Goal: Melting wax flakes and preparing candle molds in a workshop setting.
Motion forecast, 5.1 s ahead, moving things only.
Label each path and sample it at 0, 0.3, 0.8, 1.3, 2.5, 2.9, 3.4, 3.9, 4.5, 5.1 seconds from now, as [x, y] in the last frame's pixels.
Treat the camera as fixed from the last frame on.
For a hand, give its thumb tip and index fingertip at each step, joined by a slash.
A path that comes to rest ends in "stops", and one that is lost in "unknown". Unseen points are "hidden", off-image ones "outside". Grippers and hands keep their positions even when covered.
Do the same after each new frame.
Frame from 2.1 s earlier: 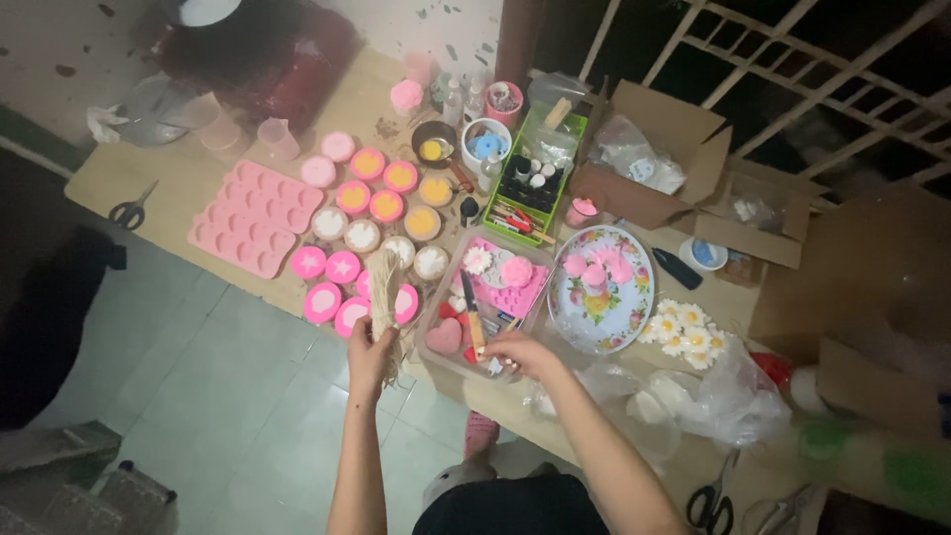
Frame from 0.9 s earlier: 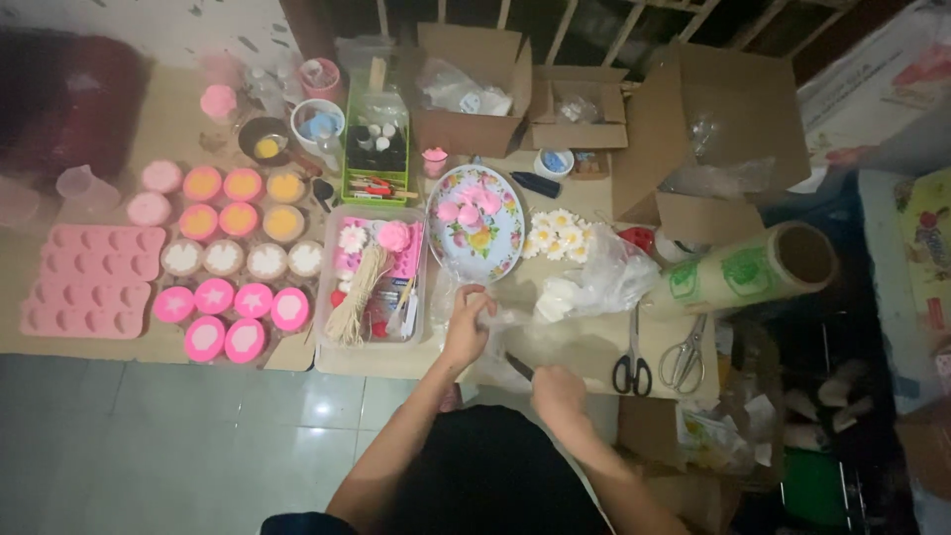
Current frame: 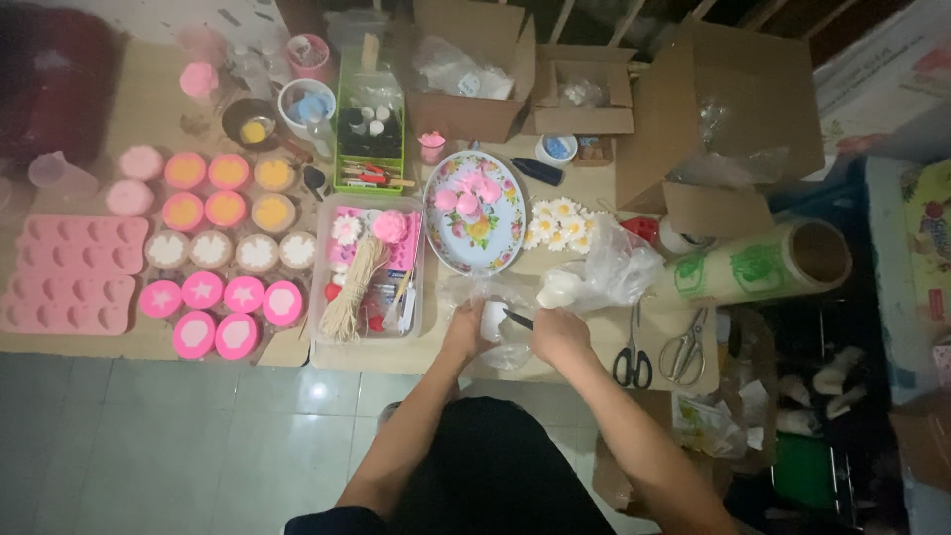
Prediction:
wooden-handled knife: [528, 324] [521, 321] [509, 317] hidden [507, 316] [505, 314] hidden hidden [523, 312] [509, 316]
small clear plastic bag of white wax pieces: [495, 324] [494, 328] [493, 335] [488, 335] [492, 329] [491, 331] [489, 330] [487, 304] [477, 315] [490, 328]
left hand: [496, 346]/[483, 300] [489, 350]/[485, 308] [490, 356]/[488, 316] [488, 354]/[483, 316] [491, 351]/[483, 311] [489, 352]/[481, 315] [491, 352]/[483, 314] [480, 328]/[478, 305] [484, 345]/[475, 308] [492, 352]/[483, 316]
right hand: [546, 335]/[545, 333] [534, 331]/[537, 326] [515, 315]/[520, 309] [510, 308]/[512, 301] [520, 313]/[522, 311] [515, 309]/[517, 302] [507, 310]/[507, 305] [496, 328]/[497, 333] [534, 316]/[535, 314] [522, 315]/[526, 306]

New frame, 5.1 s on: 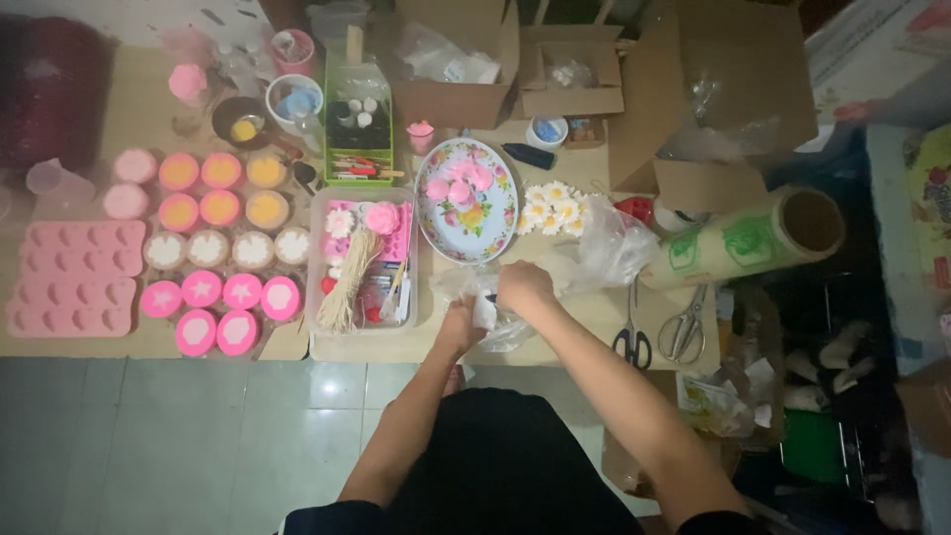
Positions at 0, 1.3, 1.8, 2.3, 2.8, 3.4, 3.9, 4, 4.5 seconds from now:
wooden-handled knife: [495, 299] hidden [487, 297] [499, 316] [520, 324] [531, 315] [528, 318] [525, 320] [516, 325]
right hand: [508, 296]/[512, 287] [484, 283]/[488, 277] [497, 313]/[497, 315] [511, 334]/[512, 340] [534, 347]/[540, 335] [537, 332]/[541, 333] [535, 340]/[539, 337] [530, 340]/[535, 337] [516, 355]/[520, 343]

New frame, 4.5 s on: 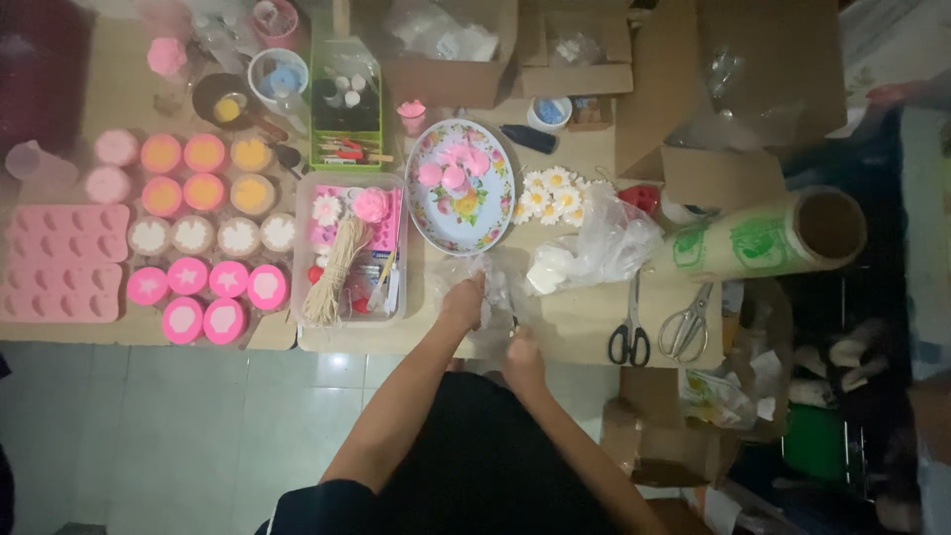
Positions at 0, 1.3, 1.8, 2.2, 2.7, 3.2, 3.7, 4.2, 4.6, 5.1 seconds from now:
wooden-handled knife: [514, 318] [520, 315] [506, 314] [537, 309] [514, 311] [496, 293] [498, 295] [499, 297] [534, 291] [531, 321]
right hand: [513, 348]/[518, 337] [524, 347]/[533, 333] [510, 344]/[514, 328] [540, 329]/[547, 323] [527, 324]/[529, 323] [516, 293]/[515, 291] [494, 288]/[495, 284] [514, 298]/[519, 298] [543, 313]/[549, 306] [542, 345]/[544, 335]

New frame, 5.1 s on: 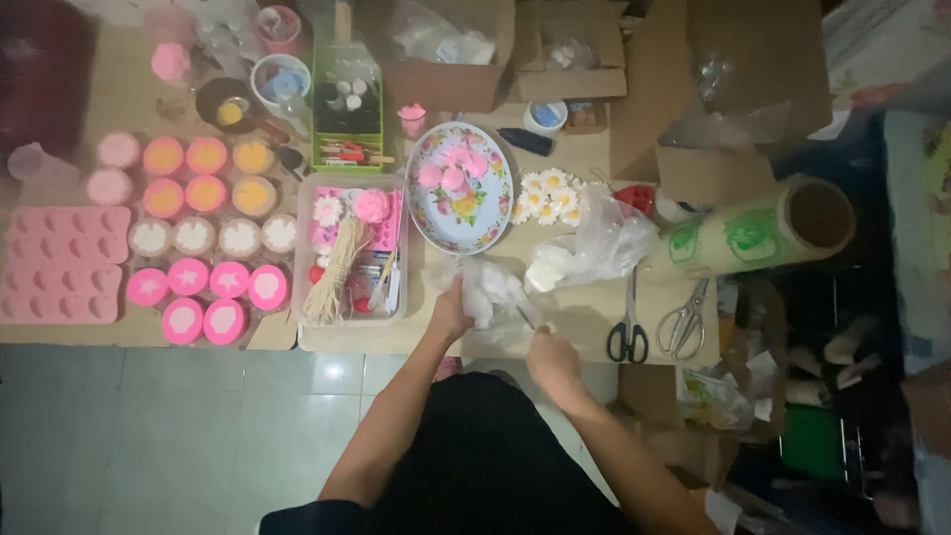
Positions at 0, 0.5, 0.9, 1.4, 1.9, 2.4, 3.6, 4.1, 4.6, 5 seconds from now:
wooden-handled knife: [529, 322] [508, 323] [502, 307] [502, 311] [502, 315] [501, 319] [519, 316] [536, 315] [515, 327] [514, 323]
left hand: [473, 323]/[461, 274] [472, 324]/[462, 276] [472, 327]/[461, 277] [475, 326]/[464, 279] [478, 324]/[463, 278] [479, 326]/[458, 282] [475, 325]/[479, 279] [482, 333]/[480, 278] [482, 334]/[476, 277] [478, 331]/[471, 277]
right hand: [540, 346]/[542, 336] [525, 340]/[526, 341] [520, 306]/[521, 302] [497, 302]/[497, 296] [489, 304]/[491, 302] [508, 342]/[509, 343] [520, 337]/[524, 338] [530, 336]/[535, 338] [509, 351]/[511, 349] [511, 350]/[516, 347]

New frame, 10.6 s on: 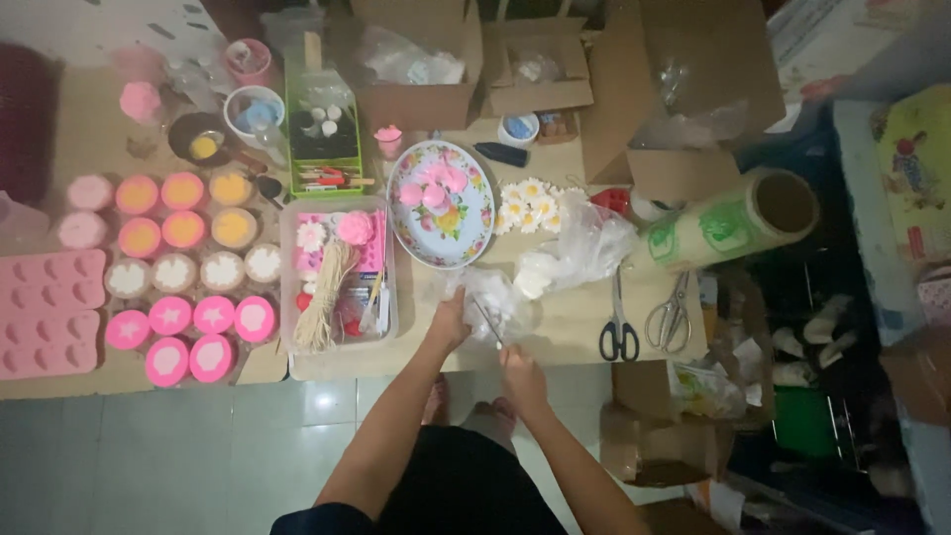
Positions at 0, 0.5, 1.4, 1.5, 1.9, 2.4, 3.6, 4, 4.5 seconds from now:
wooden-handled knife: [495, 333] [495, 329] [520, 327] [517, 325] [513, 304] [511, 307] [340, 292] [282, 310] [282, 310]
small clear plastic bag of white wax pieces: [489, 305] [487, 305] [481, 300] [480, 302] [477, 301] [475, 299] [76, 491] outside outside
left hand: [470, 331]/[460, 286] [468, 329]/[461, 286] [466, 329]/[451, 288] [465, 329]/[450, 287] [462, 328]/[444, 279] [456, 322]/[443, 280] [70, 524]/outside outside outside
right hand: [505, 355]/[510, 357] [498, 347]/[505, 355] [522, 347]/[528, 346] [525, 350]/[528, 342] [531, 319]/[528, 313] [527, 321]/[531, 324] [370, 310]/[374, 301] [204, 394]/[194, 367] outside

